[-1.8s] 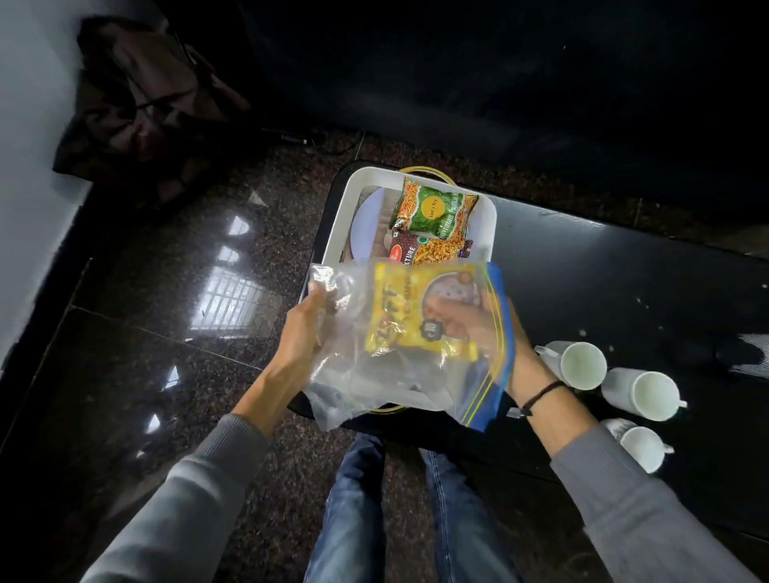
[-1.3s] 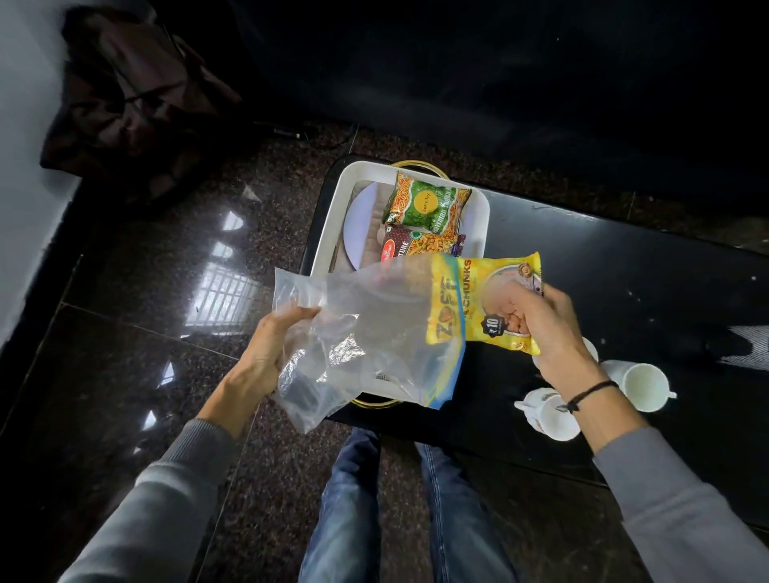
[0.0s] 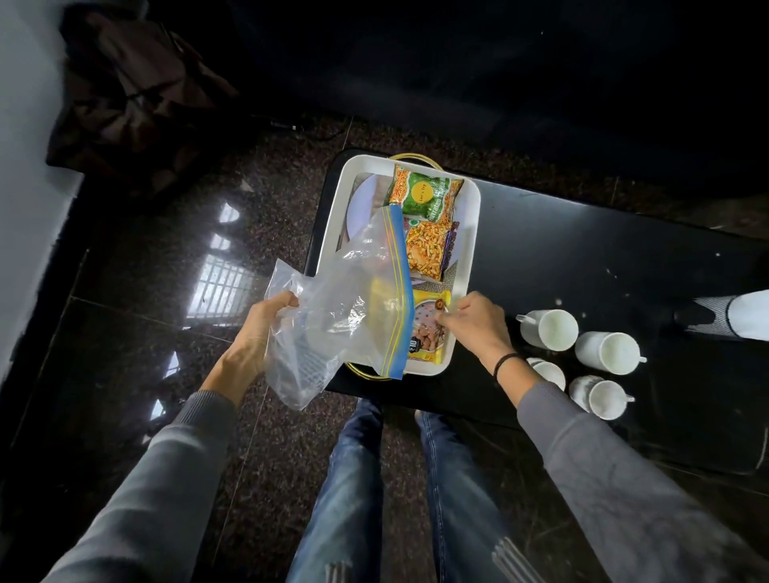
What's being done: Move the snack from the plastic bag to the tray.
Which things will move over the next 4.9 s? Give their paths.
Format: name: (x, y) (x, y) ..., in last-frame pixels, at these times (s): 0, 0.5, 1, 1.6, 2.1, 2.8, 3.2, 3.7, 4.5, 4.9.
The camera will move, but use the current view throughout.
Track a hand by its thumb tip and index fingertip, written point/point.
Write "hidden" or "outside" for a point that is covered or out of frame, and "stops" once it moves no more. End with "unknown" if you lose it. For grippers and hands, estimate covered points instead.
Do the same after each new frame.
clear zip bag with blue seal: (342, 310) (384, 285) (440, 298) (515, 281) (567, 286) outside outside outside (762, 367) (761, 366)
left hand: (301, 297)/(310, 311) (329, 275)/(338, 282) (396, 268)/(394, 284) (469, 247)/(487, 244) (588, 293)/(600, 280) outside outside outside outside outside
right hand: (438, 314)/(450, 322) (459, 296)/(450, 295) (546, 298)/(528, 303) (705, 250)/(654, 228) (598, 319)/(629, 279) outside outside outside outside outside

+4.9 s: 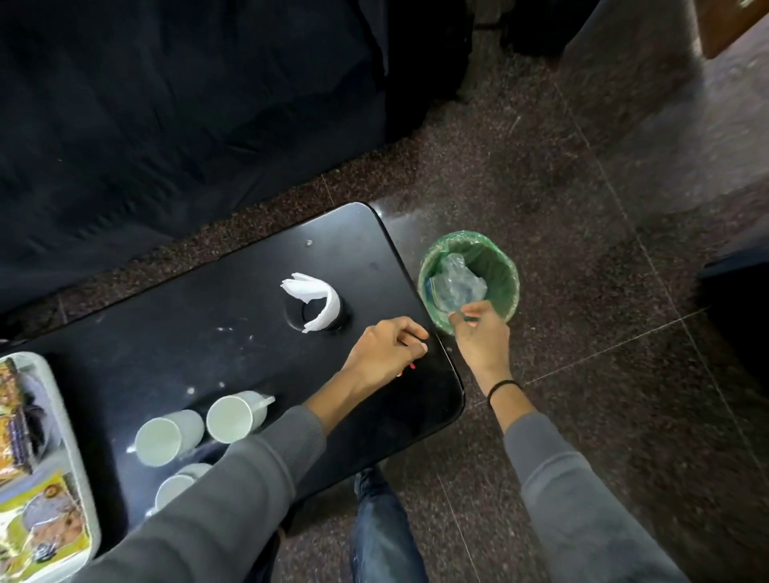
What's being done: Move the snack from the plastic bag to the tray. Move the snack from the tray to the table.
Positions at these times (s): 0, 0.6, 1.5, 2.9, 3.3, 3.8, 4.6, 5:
yellow Zoff soya chunks packet: (40, 529) (40, 529) (40, 529) outside (17, 443) (98, 370) (103, 356) (102, 357)
maroon Haldiram's mixture packet: (12, 445) (12, 445) (4, 449) outside stops
left hand: (420, 347)/(424, 340) (199, 448)/(211, 433) outside outside outside (55, 376)/(60, 367) (86, 384)/(79, 352) outside
right hand: (453, 314)/(462, 314) (212, 410)/(219, 411) outside/(33, 444) outside outside/(3, 440) (101, 369)/(108, 355) (112, 369)/(107, 348) (13, 392)/(16, 380)

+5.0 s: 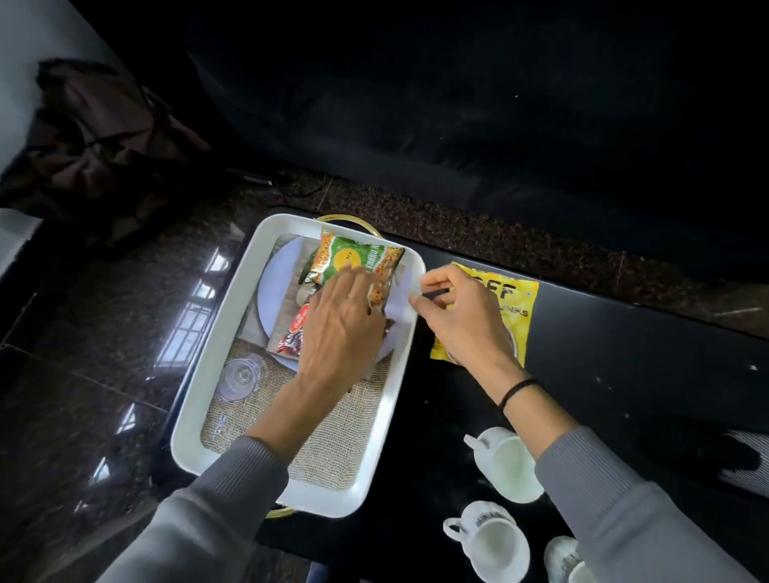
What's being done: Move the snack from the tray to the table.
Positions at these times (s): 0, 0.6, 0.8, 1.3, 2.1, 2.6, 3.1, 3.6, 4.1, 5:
maroon Haldiram's mixture packet: (306, 333) (330, 341) (325, 343) (403, 321) (593, 353) (564, 341) (558, 335) (576, 338) stops
green Let's Try snack packet: (353, 262) (353, 262) (353, 262) (353, 262) (353, 262) (353, 262) (353, 262) (354, 270) (342, 279) (454, 319)
left hand: (373, 307)/(373, 273) (334, 304)/(305, 302) (332, 309)/(321, 310) (410, 303)/(408, 298) (580, 337)/(552, 319) (516, 340)/(518, 305) (488, 337)/(493, 302) (358, 310)/(322, 258) (339, 263)/(340, 266) (456, 311)/(459, 296)
right hand: (415, 295)/(422, 284) (326, 341)/(356, 316) (323, 351)/(351, 318) (397, 327)/(413, 298) (604, 332)/(586, 341) (578, 329)/(597, 330) (544, 317)/(568, 312) (389, 288)/(409, 274) (356, 270)/(365, 279) (461, 298)/(456, 303)

